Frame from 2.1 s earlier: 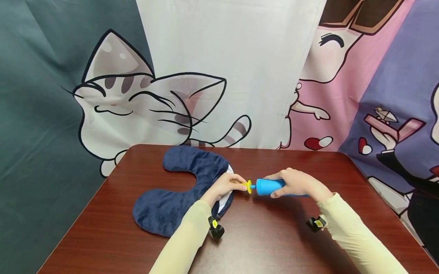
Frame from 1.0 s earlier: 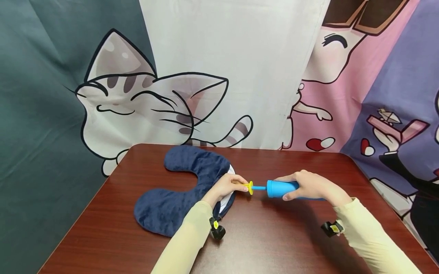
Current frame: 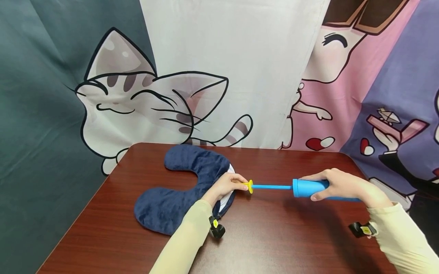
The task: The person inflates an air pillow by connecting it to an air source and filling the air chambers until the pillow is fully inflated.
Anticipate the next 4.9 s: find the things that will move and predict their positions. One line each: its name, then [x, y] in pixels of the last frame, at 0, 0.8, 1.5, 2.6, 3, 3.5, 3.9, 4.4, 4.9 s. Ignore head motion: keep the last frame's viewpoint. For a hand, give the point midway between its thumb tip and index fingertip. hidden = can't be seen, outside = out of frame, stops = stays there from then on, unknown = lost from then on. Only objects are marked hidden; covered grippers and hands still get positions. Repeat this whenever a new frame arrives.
blue hand air pump with yellow nozzle: [311, 189] [276, 186] [269, 186] [309, 189] [311, 187] [290, 185] [275, 186] [269, 186] [278, 188]
right hand: [306, 190] [270, 188] [263, 189] [304, 190] [305, 189] [285, 188] [269, 187] [262, 188] [273, 190]

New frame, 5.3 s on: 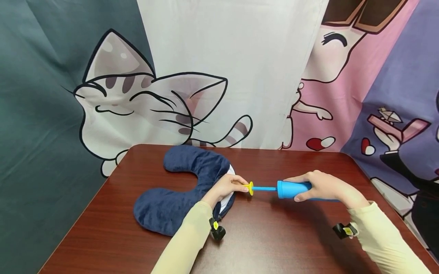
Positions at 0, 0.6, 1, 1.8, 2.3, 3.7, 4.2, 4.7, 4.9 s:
blue hand air pump with yellow nozzle: [296, 190] [313, 190] [310, 189] [276, 187] [268, 186] [313, 188] [310, 187] [290, 186] [280, 185]
right hand: [291, 192] [309, 191] [305, 190] [270, 188] [263, 188] [308, 190] [305, 189] [285, 188] [275, 187]

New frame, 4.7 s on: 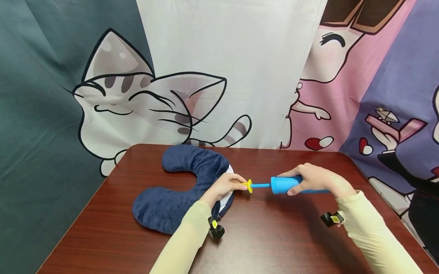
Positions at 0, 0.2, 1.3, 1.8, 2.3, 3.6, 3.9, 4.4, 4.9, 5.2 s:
blue hand air pump with yellow nozzle: [289, 185] [279, 184] [273, 186] [292, 186] [308, 185] [278, 184] [269, 185] [269, 185] [289, 185] [301, 185]
right hand: [283, 187] [273, 186] [268, 187] [287, 188] [304, 186] [272, 185] [263, 186] [264, 187] [284, 187] [297, 187]

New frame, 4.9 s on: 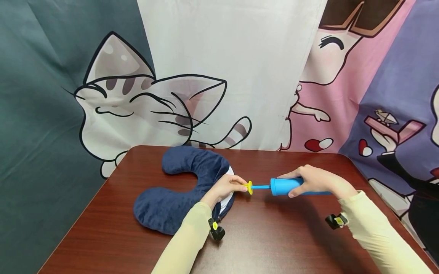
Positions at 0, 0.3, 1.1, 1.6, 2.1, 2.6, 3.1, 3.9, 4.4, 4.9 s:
blue hand air pump with yellow nozzle: [289, 186] [301, 186] [310, 185] [289, 185] [269, 186] [269, 186] [289, 185] [312, 184] [300, 184] [277, 184]
right hand: [284, 188] [297, 188] [305, 186] [284, 187] [263, 188] [264, 187] [285, 187] [309, 184] [294, 185] [271, 186]

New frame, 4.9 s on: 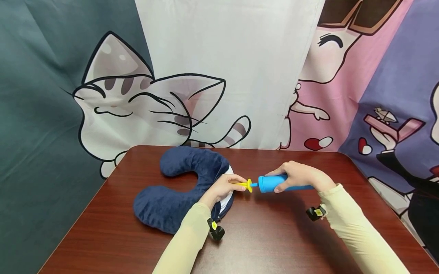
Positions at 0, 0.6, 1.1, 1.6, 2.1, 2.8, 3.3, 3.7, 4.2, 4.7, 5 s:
blue hand air pump with yellow nozzle: [276, 183] [267, 184] [274, 184] [298, 183] [312, 182] [290, 184] [269, 185] [267, 185] [275, 184] [297, 184] [309, 183]
right hand: [270, 185] [261, 186] [269, 186] [294, 185] [308, 183] [284, 185] [264, 186] [261, 187] [269, 186] [293, 185] [305, 184]

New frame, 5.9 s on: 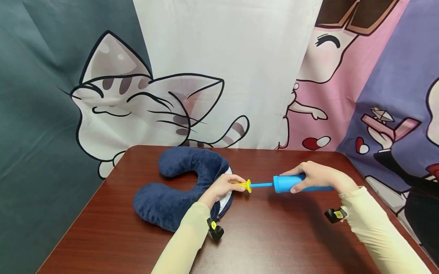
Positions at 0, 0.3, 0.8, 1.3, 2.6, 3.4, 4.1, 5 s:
blue hand air pump with yellow nozzle: [292, 183] [280, 184] [266, 185] [267, 185] [298, 184] [310, 182] [287, 180] [266, 184]
right hand: [287, 184] [275, 185] [261, 187] [261, 187] [294, 185] [307, 182] [282, 182] [262, 188]

